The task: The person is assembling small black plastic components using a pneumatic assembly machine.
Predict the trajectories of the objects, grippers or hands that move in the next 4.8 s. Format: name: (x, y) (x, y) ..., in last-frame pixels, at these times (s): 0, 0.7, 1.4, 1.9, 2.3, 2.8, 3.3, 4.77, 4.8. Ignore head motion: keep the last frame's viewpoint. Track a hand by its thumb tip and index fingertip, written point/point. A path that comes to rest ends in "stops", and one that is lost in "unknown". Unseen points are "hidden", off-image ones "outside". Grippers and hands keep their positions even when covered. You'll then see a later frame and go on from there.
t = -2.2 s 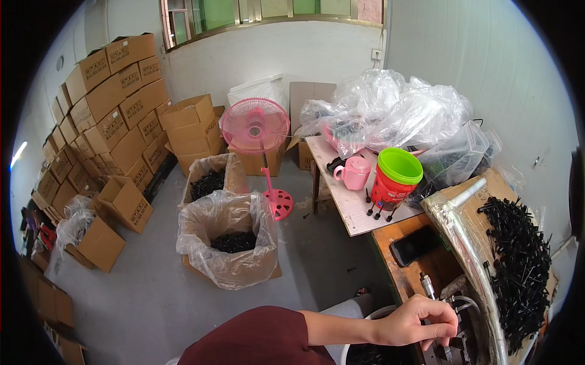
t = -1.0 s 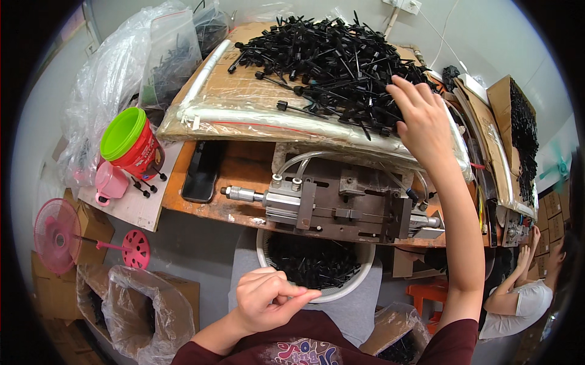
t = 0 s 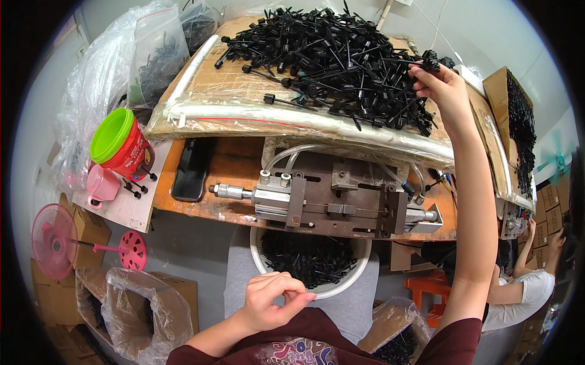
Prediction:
bunch of black plastic stems: (426, 62) (444, 104) (367, 246) (404, 259) (402, 264) (404, 271) (381, 274) (367, 287) (366, 285)
left hand: (313, 293)/(302, 293) (321, 278)/(326, 266) (349, 253)/(363, 229) (343, 258)/(345, 241) (339, 244)/(340, 233) (340, 245)/(340, 233) (354, 269)/(356, 244) (356, 287)/(364, 262) (356, 291)/(365, 267)
right hand: (414, 69)/(411, 69) (422, 115)/(417, 96) (352, 246)/(352, 234) (383, 249)/(383, 242) (380, 253)/(381, 244) (382, 253)/(386, 243) (373, 257)/(378, 239) (361, 259)/(369, 251) (359, 259)/(367, 251)

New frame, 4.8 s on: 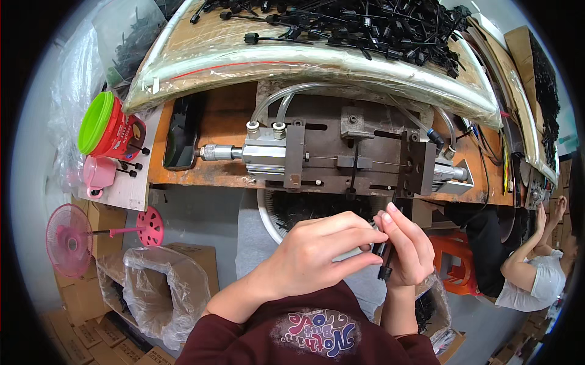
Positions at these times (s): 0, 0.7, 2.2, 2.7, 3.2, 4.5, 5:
bunch of black plastic stems: (385, 255) (412, 239) hidden hidden hidden hidden hidden
left hand: (373, 263)/(384, 235) (350, 207)/(354, 190) (330, 238)/(340, 222) (319, 238)/(332, 217) (293, 241)/(309, 227) (330, 248)/(341, 241) (333, 252)/(346, 243)
right hand: (377, 222)/(387, 213) (379, 270)/(431, 200) (356, 219)/(369, 204) (350, 223)/(363, 210) (346, 226)/(358, 213) (348, 202)/(354, 190) (348, 203)/(353, 189)

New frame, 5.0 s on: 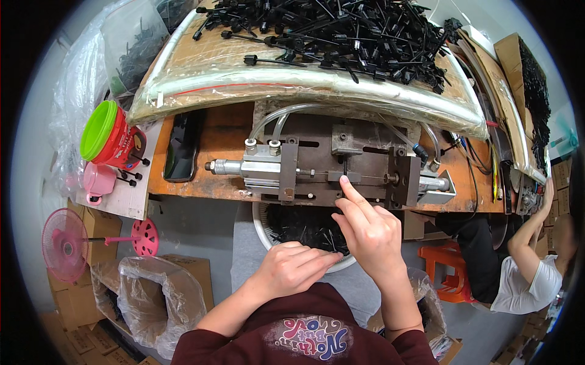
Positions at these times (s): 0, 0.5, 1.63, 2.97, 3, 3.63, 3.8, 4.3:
black plastic stem with cap: hidden hidden (392, 114) (346, 178) (345, 178) (345, 173) hidden hidden
black plastic stem with cap: hidden hidden (401, 139) (407, 241) (406, 241) (381, 212) (371, 201) (344, 172)
left hand: (325, 265)/(337, 256) (317, 264)/(329, 258) (341, 205)/(342, 162) (341, 222)/(343, 209) (341, 222)/(343, 209) (346, 220)/(346, 205) (364, 198)/(360, 181) (365, 68)/(370, 64)
right hand: (338, 218)/(343, 205) (418, 65)/(402, 33) (405, 114)/(385, 84) (381, 254)/(413, 198) (380, 258)/(413, 199) (367, 229)/(378, 217) (359, 226)/(366, 215) (343, 216)/(345, 206)

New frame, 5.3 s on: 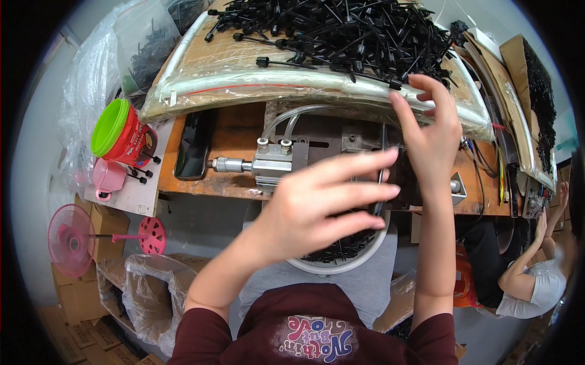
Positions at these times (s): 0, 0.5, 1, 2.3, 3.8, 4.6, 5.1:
black plastic stem with cap: (381, 173) (353, 175) (354, 174) hidden hidden hidden hidden
black plastic stem with cap: (379, 78) (386, 96) (405, 162) (354, 173) hidden hidden hidden
black plastic stem with cap: hidden hidden hidden (355, 79) (355, 174) hidden hidden
black plastic stem with cap: hidden hidden hidden hidden (409, 108) (355, 181) (355, 176)
left hand: (373, 227)/(391, 191) (349, 217)/(355, 203) (349, 218)/(355, 202) (351, 70)/(345, 55) (348, 218)/(353, 204) (352, 292)/(351, 271) (358, 294)/(358, 276)
right hand: (398, 96)/(412, 81) (405, 115)/(410, 104) (396, 198)/(406, 172) (351, 219)/(354, 208) (421, 133)/(428, 115) (341, 220)/(345, 212) (343, 213)/(352, 200)

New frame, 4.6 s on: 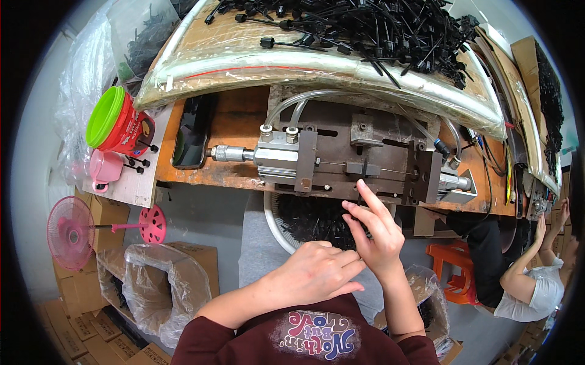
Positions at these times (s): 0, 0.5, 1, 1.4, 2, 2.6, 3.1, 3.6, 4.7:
black plastic stem with cap: (365, 173) (364, 168) (362, 166) (339, 225) (314, 259) (318, 255) (313, 261) hidden hidden
left hand: (357, 290)/(356, 267) (363, 292)/(364, 274) outside outside outside outside (393, 290)/outside (373, 280)/(378, 270) (351, 268)/(355, 261)
right hand: (347, 214)/(352, 205) (350, 206)/(360, 193) (349, 208)/(356, 199) (327, 255)/(336, 243) (310, 274)/(315, 262) (315, 268)/(318, 254) (357, 212)/(367, 201) (366, 68)/(374, 48) (379, 63)/(373, 57)

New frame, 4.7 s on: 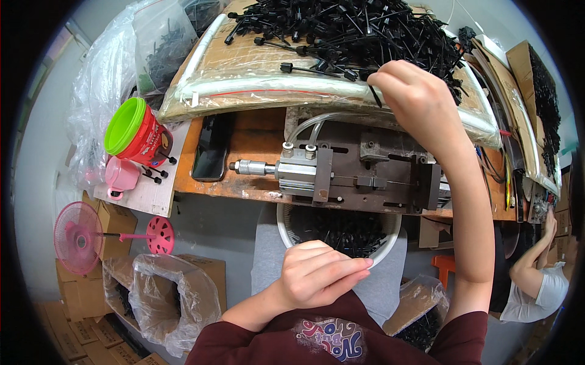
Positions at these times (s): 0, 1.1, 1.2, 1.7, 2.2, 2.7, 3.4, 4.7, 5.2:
black plastic stem with cap: (375, 94) (385, 239) (385, 239) (383, 235) (385, 238) (384, 240) (387, 243) (371, 178) (372, 177)
pair of black plastic stems: hidden hidden hidden hidden hidden hidden hidden (390, 84) (418, 190)
left hand: (363, 269)/(367, 261) (361, 279)/(372, 263) (361, 281)/(372, 266) (362, 275)/(368, 260) (362, 277)/(370, 262) (363, 276)/(370, 262) (363, 280)/(372, 265) (366, 222)/(370, 209) (366, 223)/(372, 206)
right hand: (385, 87)/(380, 82) (413, 190)/(399, 197) (417, 188)/(404, 194) (405, 200)/(390, 210) (404, 206)/(391, 214) (409, 213)/(396, 219) (403, 219)/(393, 218) (398, 93)/(396, 83) (439, 175)/(443, 167)

